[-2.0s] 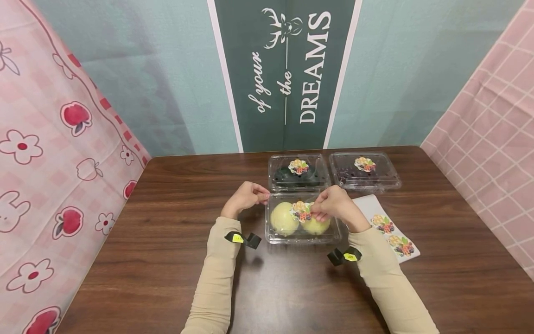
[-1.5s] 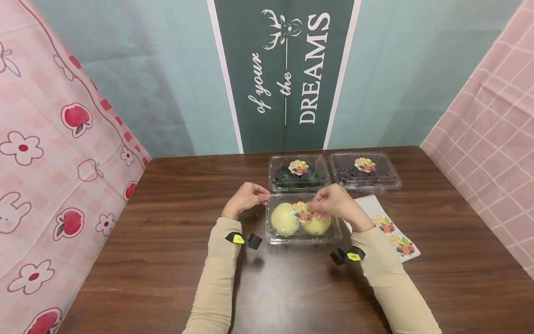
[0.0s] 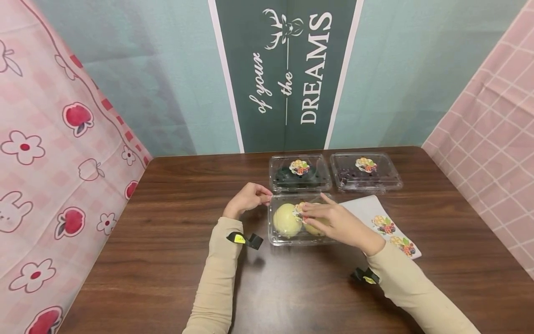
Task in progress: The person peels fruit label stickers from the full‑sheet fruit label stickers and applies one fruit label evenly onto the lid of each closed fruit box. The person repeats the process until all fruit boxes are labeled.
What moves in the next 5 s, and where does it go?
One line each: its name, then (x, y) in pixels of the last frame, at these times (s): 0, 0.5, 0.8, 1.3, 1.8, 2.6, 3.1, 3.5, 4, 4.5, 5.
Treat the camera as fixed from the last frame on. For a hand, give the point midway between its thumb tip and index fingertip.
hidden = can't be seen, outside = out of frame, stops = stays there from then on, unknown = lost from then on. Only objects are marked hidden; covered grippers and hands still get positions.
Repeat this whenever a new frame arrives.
right hand: (309, 221) (311, 210) (307, 208) (302, 224) (313, 216) (311, 213) (315, 211) (317, 213) (315, 212) (310, 212) (317, 209)

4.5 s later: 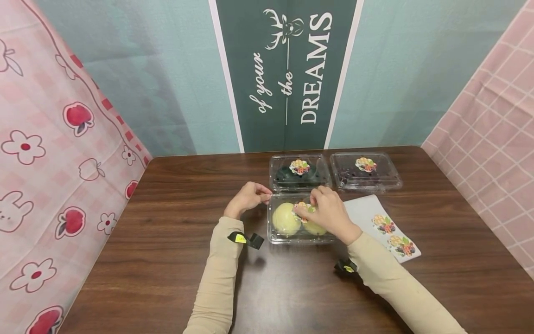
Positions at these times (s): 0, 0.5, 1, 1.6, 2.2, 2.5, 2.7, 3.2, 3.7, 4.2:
clear plastic box of yellow fruit: (305, 219) (305, 219) (305, 219) (305, 219) (305, 219) (304, 219) (305, 219) (302, 219) (293, 218) (284, 218)
colorful fruit label sticker: (303, 211) (303, 211) (303, 211) (303, 211) (303, 211) (304, 212) (305, 211) (301, 213) (293, 212) (283, 212)
left hand: (276, 198) (276, 198) (276, 198) (276, 198) (275, 197) (274, 198) (274, 199) (271, 200) (264, 199) (256, 198)
right hand: (311, 211) (318, 208) (321, 211) (320, 217) (337, 198) (342, 200) (343, 202) (341, 205) (332, 204) (323, 205)

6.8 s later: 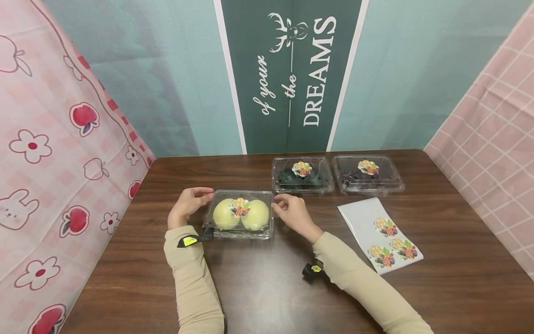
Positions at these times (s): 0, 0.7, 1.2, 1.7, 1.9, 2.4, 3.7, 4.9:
clear plastic box of yellow fruit: (239, 214) (240, 214) (239, 208) (238, 200) (239, 201) (239, 201) (239, 189) (240, 179)
colorful fruit label sticker: (239, 207) (240, 207) (239, 201) (238, 194) (239, 194) (239, 194) (238, 182) (239, 173)
left hand: (216, 194) (214, 199) (214, 194) (212, 188) (211, 189) (210, 201) (210, 190) (211, 181)
right hand: (278, 204) (277, 217) (275, 209) (273, 199) (274, 200) (274, 216) (270, 203) (267, 196)

